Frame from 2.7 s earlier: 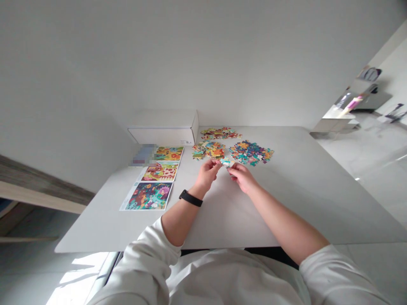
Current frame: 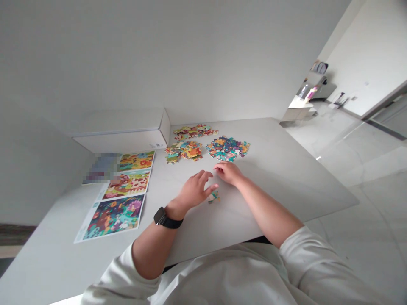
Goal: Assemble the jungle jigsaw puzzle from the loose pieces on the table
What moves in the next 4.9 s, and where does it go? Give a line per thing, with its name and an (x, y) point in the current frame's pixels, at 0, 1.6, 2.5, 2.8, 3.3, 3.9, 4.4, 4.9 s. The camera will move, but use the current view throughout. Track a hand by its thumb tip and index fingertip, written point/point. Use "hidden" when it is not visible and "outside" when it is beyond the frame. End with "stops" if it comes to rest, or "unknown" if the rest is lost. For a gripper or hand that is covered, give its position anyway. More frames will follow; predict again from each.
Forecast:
white and teal puzzle piece: (214, 197) (214, 197) (214, 197) (214, 197) (214, 197) (210, 198) (211, 198) (229, 194)
teal and yellow puzzle piece: hidden (249, 137) (211, 181) (208, 180) (227, 165) (222, 195) (219, 197) (237, 194)
left hand: (217, 186)/(213, 180) (202, 177)/(201, 171) (209, 180)/(206, 180) (207, 178)/(203, 180) (205, 184)/(205, 178) (213, 202)/(216, 197) (213, 202)/(219, 197) (227, 200)/(231, 196)
right hand: (216, 170)/(213, 172) (245, 134)/(253, 134) (212, 176)/(215, 174) (213, 183)/(210, 178) (231, 169)/(225, 161) (228, 198)/(222, 196) (227, 199)/(222, 199) (238, 186)/(236, 187)

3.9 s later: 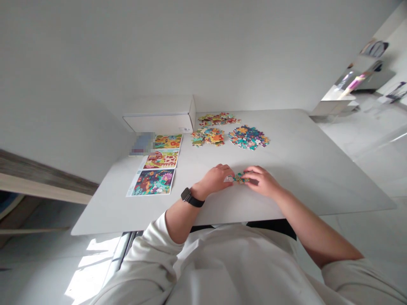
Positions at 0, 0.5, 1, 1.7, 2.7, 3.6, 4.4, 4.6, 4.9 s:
white and teal puzzle piece: (229, 180) (229, 180) (247, 179) (243, 178) stops
teal and yellow puzzle piece: (240, 178) (237, 180) (254, 179) stops
left hand: (231, 184)/(234, 179) (231, 183)/(237, 180) (243, 184)/(248, 181) (229, 167)/(230, 164) (224, 164)/(226, 162) (226, 165)/(229, 162) stops
right hand: (245, 182)/(240, 179) (244, 183)/(239, 182) (256, 172)/(254, 173) (257, 131)/(255, 130) (262, 129)/(256, 128) (277, 134)/(277, 133) (271, 136)/(272, 136) (274, 141)/(272, 139) (256, 147)/(254, 142)

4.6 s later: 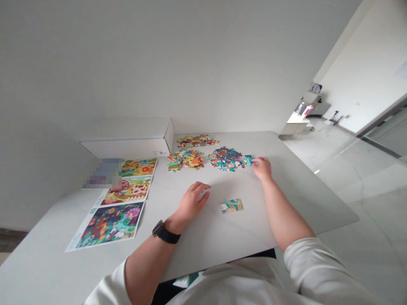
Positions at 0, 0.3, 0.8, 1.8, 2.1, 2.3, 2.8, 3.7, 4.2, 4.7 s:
left hand: (208, 193)/(211, 189) (208, 194)/(212, 190) (209, 195)/(214, 191) (209, 195)/(213, 190) (208, 194)/(212, 188) (209, 196)/(213, 189) (206, 193)/(210, 187) (201, 191)/(206, 185) (199, 188)/(203, 184) (198, 187)/(203, 184)
right hand: (253, 162)/(251, 160) (237, 168)/(235, 163) (228, 172)/(225, 167) (226, 174)/(223, 170) (236, 168)/(234, 162) (234, 169)/(233, 165) (234, 170)/(233, 166) (226, 156)/(226, 150) (241, 153)/(237, 151) (235, 158)/(233, 158)

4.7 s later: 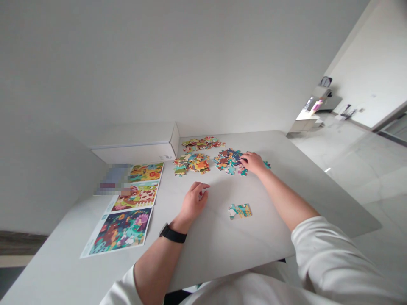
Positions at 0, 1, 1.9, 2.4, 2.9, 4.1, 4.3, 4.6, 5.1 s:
left hand: (205, 192)/(209, 188) (212, 166)/(214, 159) (219, 170)/(220, 162) (221, 169)/(221, 160) (224, 170)/(228, 166) (225, 170)/(226, 166) (225, 170)/(227, 164) (227, 171)/(229, 165) (223, 169)/(228, 162)
right hand: (241, 160)/(239, 159) (235, 162)/(234, 162) (238, 161)/(235, 160) (239, 162)/(236, 160) (241, 160)/(239, 157) (238, 162)/(237, 160) (238, 162)/(238, 158) (236, 163)/(235, 160) (234, 164)/(232, 161)

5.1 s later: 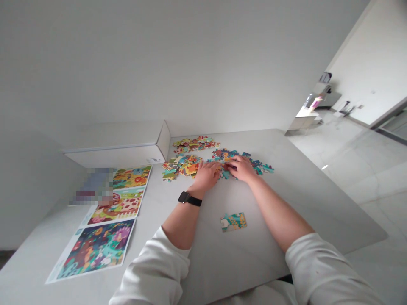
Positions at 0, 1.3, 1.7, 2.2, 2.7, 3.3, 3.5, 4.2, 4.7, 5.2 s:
purple puzzle piece: (228, 166) (223, 164) (221, 162) (240, 163) hidden hidden hidden hidden hidden hidden
pile of blue and teal puzzle pieces: (226, 159) (229, 166) (229, 166) (229, 166) (231, 162) (231, 162) (230, 162) (225, 165) stops
left hand: (217, 173)/(223, 165) (217, 162)/(218, 159) (222, 166)/(220, 160) (215, 167)/(214, 161) (223, 175)/(227, 167) (224, 176)/(225, 177) (223, 175)/(226, 170) (215, 163)/(218, 160) (213, 162)/(216, 158) (207, 159)/(210, 154)
right hand: (230, 167)/(227, 164) (227, 159)/(225, 162) (225, 160)/(224, 163) (245, 148)/(241, 148) (242, 161)/(241, 156) (248, 161)/(242, 159) (243, 160)/(238, 156) (228, 161)/(230, 156) (232, 164)/(231, 158) (231, 166)/(227, 159)

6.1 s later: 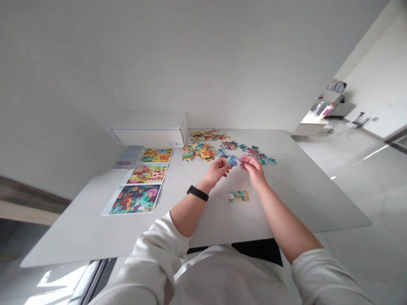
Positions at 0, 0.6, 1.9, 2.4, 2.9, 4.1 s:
dark blue puzzle piece: (232, 160) (227, 165) (229, 165) (205, 170) stops
left hand: (235, 165)/(228, 165) (224, 164)/(218, 165) (230, 170)/(223, 167) (199, 173)/(200, 167) (206, 174)/(208, 171) (239, 207)/(240, 204)
right hand: (243, 163)/(239, 157) (232, 171)/(231, 165) (232, 168)/(235, 169) (233, 176)/(230, 172) (235, 196)/(233, 192) (264, 162)/(262, 158)

